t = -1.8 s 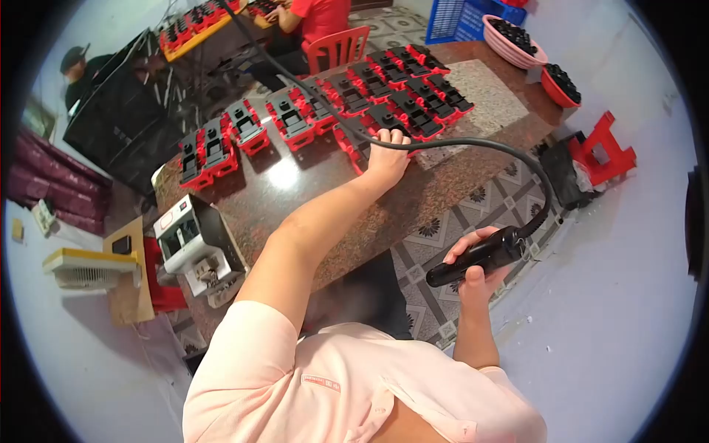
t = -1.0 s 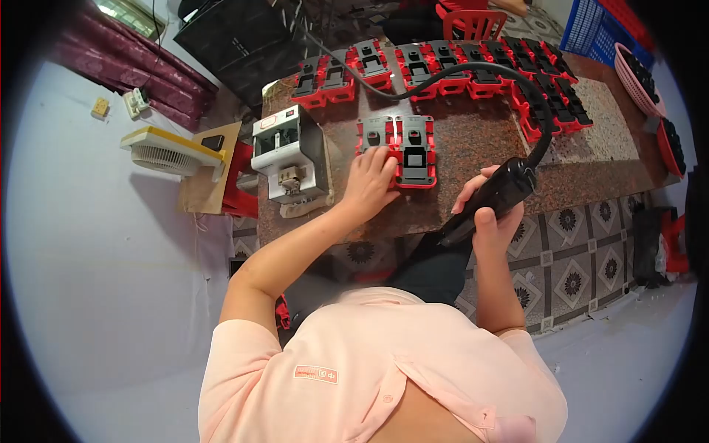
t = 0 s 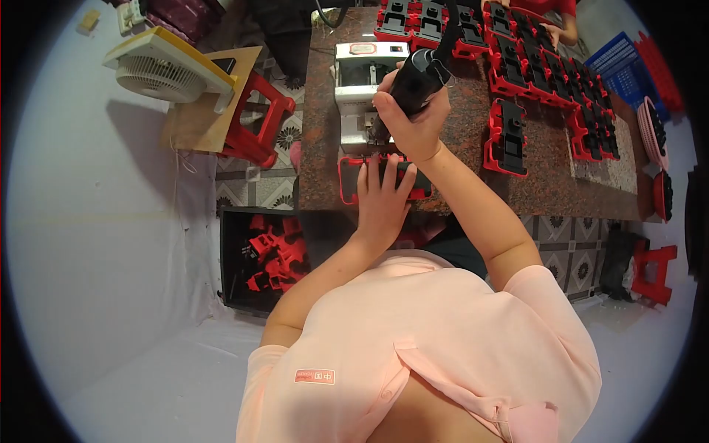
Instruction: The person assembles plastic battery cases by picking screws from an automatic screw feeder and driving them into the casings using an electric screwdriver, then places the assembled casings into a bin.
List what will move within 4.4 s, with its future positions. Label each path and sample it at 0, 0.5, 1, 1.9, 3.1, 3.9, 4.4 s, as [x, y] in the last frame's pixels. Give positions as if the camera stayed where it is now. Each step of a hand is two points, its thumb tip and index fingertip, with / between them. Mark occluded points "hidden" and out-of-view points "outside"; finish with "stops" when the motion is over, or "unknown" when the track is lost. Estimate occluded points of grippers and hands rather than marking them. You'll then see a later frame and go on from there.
black electric screwdriver: [414, 86] [385, 75] [365, 90] [401, 84] [342, 143] [423, 68] [401, 91]
red and black plastic battery case: [383, 179] [386, 183] [380, 182] [385, 180] [388, 181] [369, 186] [365, 186]
left hand: [405, 201]/[412, 168] [404, 199]/[415, 169] [405, 199]/[412, 176] [404, 198]/[412, 170] [407, 194]/[403, 164] [391, 206]/[398, 175] [386, 204]/[392, 173]
right hand: [373, 97]/[395, 66] [350, 91]/[371, 67] [328, 111]/[343, 71] [374, 89]/[384, 59] [298, 201]/[304, 138] [376, 84]/[401, 67] [366, 100]/[387, 70]

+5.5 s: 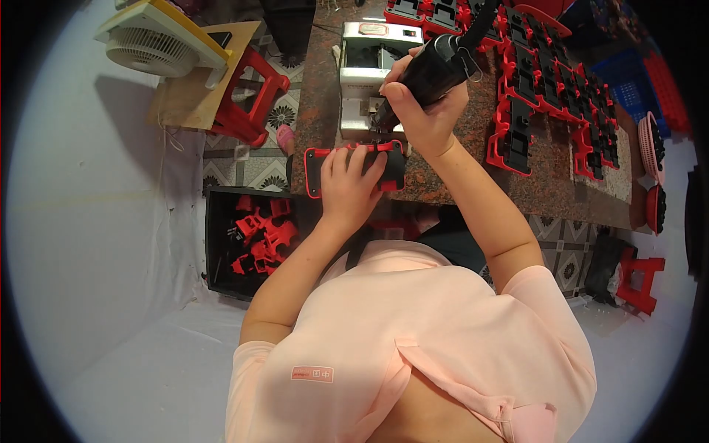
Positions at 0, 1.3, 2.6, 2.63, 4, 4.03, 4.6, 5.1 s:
black electric screwdriver: [424, 80] [443, 83] [469, 113] [467, 106] [405, 67] [405, 67] [416, 83] [443, 134]
red and black plastic battery case: [354, 169] [353, 169] [342, 165] [342, 165] [331, 172] [331, 172] [330, 167] [333, 167]
left hand: [376, 187]/[382, 156] [374, 184]/[382, 154] [364, 182]/[369, 150] [364, 183]/[370, 151] [354, 188]/[357, 156] [354, 187]/[357, 156] [354, 181]/[356, 149] [356, 181]/[360, 151]
right hand: [383, 84]/[410, 50] [385, 98]/[419, 59] [442, 121]/[457, 71] [435, 113]/[451, 67] [362, 64]/[394, 39] [363, 68]/[394, 43] [383, 80]/[400, 62] [407, 159]/[423, 95]

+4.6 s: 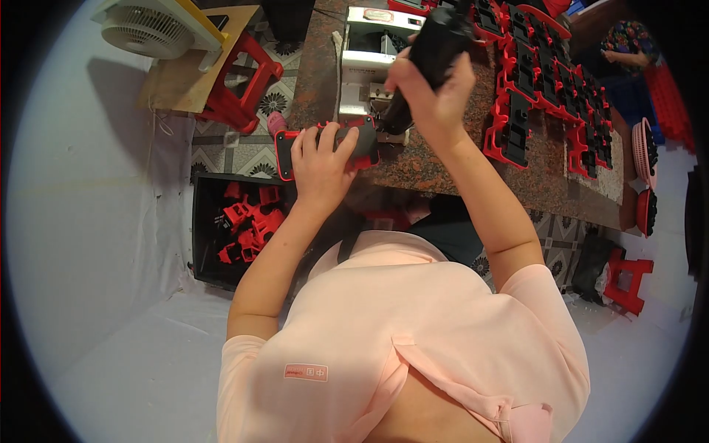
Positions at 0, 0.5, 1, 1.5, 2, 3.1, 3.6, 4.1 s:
black electric screwdriver: [427, 64] [458, 112] [388, 130] [556, 143] [606, 193] [601, 213] [579, 204] [580, 209]
left hand: [350, 165]/[355, 131] [353, 165]/[359, 134] [353, 168]/[354, 135] [292, 195]/[275, 167] [422, 96]/[420, 56] [401, 161]/[401, 138] [383, 148]/[386, 143] [377, 147]/[384, 141]
right hand: [393, 58]/[411, 42] [422, 134]/[436, 74] [342, 162]/[360, 102] [549, 131]/[562, 103] [612, 197]/[616, 166] [617, 226]/[616, 185] [583, 208]/[586, 173] [574, 208]/[581, 180]

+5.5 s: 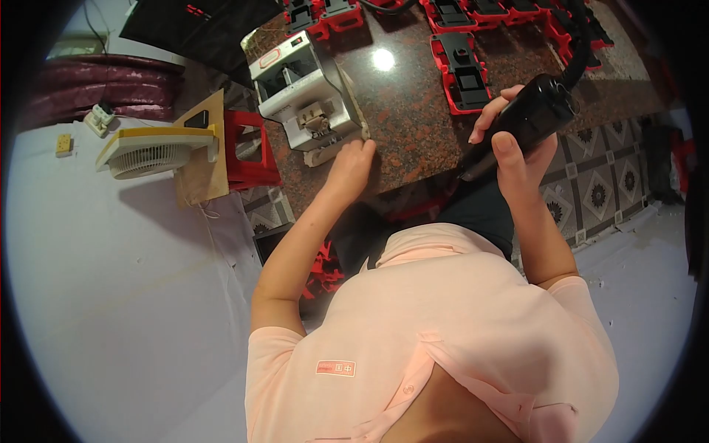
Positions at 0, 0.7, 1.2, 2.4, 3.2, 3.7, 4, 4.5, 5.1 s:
black electric screwdriver: [521, 125] [596, 126] [570, 125] [266, 108] [250, 111] [220, 150] [217, 153] [222, 151] [240, 114]
red and black plastic battery case: [461, 73] [461, 73] [382, 142] [350, 167] [350, 173] [350, 173] [348, 174] [346, 173] [352, 169]
left hand: [362, 161]/[369, 150] [460, 104]/[468, 79] [362, 196]/[367, 188] [369, 175]/[374, 147] [366, 178]/[366, 153] [368, 171]/[366, 151] [370, 170]/[365, 148] [367, 166]/[362, 146] [364, 171]/[364, 149]
right hand: [496, 136]/[503, 87] [609, 134]/[597, 81] [573, 118]/[569, 81] [243, 139]/[250, 101] [227, 120]/[237, 98] [213, 186]/[209, 141] [212, 184]/[207, 141] [217, 182]/[213, 139] [223, 131]/[228, 99]

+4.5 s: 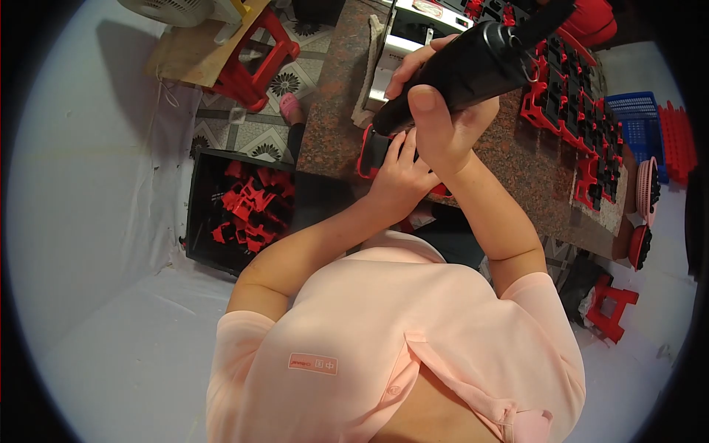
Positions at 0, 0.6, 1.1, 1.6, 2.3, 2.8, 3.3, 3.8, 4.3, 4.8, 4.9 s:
black electric screwdriver: [455, 74] [500, 71] [467, 54] [484, 120] [424, 113] [489, 74] [503, 73] [516, 101] [512, 87] [461, 60] [475, 68]
red and black plastic battery case: [404, 162] [408, 160] [410, 160] [405, 161] [401, 161] [412, 159] [368, 157] [371, 154] [370, 153] [351, 156] [351, 155]
left hand: [444, 176]/[453, 156] [427, 173]/[448, 158] [425, 179]/[452, 158] [439, 172]/[449, 154] [446, 174]/[444, 137] [428, 174]/[453, 159] [389, 177]/[412, 145] [392, 173]/[413, 143] [389, 174]/[413, 142] [376, 170]/[389, 135] [376, 167]/[387, 133]
right hand: [406, 92]/[429, 40] [480, 63]/[480, 33] [441, 36]/[464, 31] [462, 138]/[460, 61] [351, 161]/[385, 82] [465, 62]/[483, 42] [498, 48]/[501, 38] [475, 93]/[497, 68] [488, 80]/[495, 49] [432, 38]/[456, 27] [463, 38]/[475, 32]

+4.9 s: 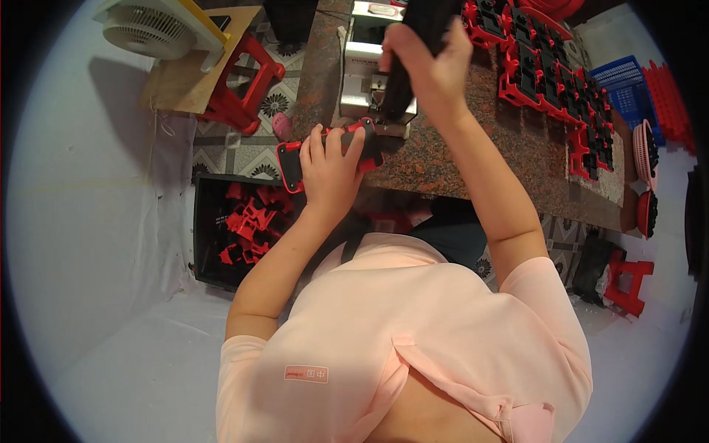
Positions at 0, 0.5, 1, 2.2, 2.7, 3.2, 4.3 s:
black electric screwdriver: [414, 47] [449, 99] [409, 90] [606, 193] [602, 181] [602, 189] [609, 204]
red and black plastic battery case: hidden hidden hidden outside outside [439, 9] [495, 142]
red and black plastic battery case: hidden hidden hidden [457, 10] [461, 12] [465, 25] [524, 159]
left hand: [357, 165]/[361, 130] [358, 167]/[365, 127] [359, 164]/[365, 126] [429, 9]/[438, 2] [443, 27]/[460, 12] [452, 42]/[467, 27] [515, 77]/[515, 64]
right hand: [393, 21]/[410, 15] [406, 120]/[421, 67] [355, 136]/[380, 73] [607, 191]/[607, 171] [599, 178]/[601, 160] [597, 184]/[601, 169] [608, 196]/[611, 184]

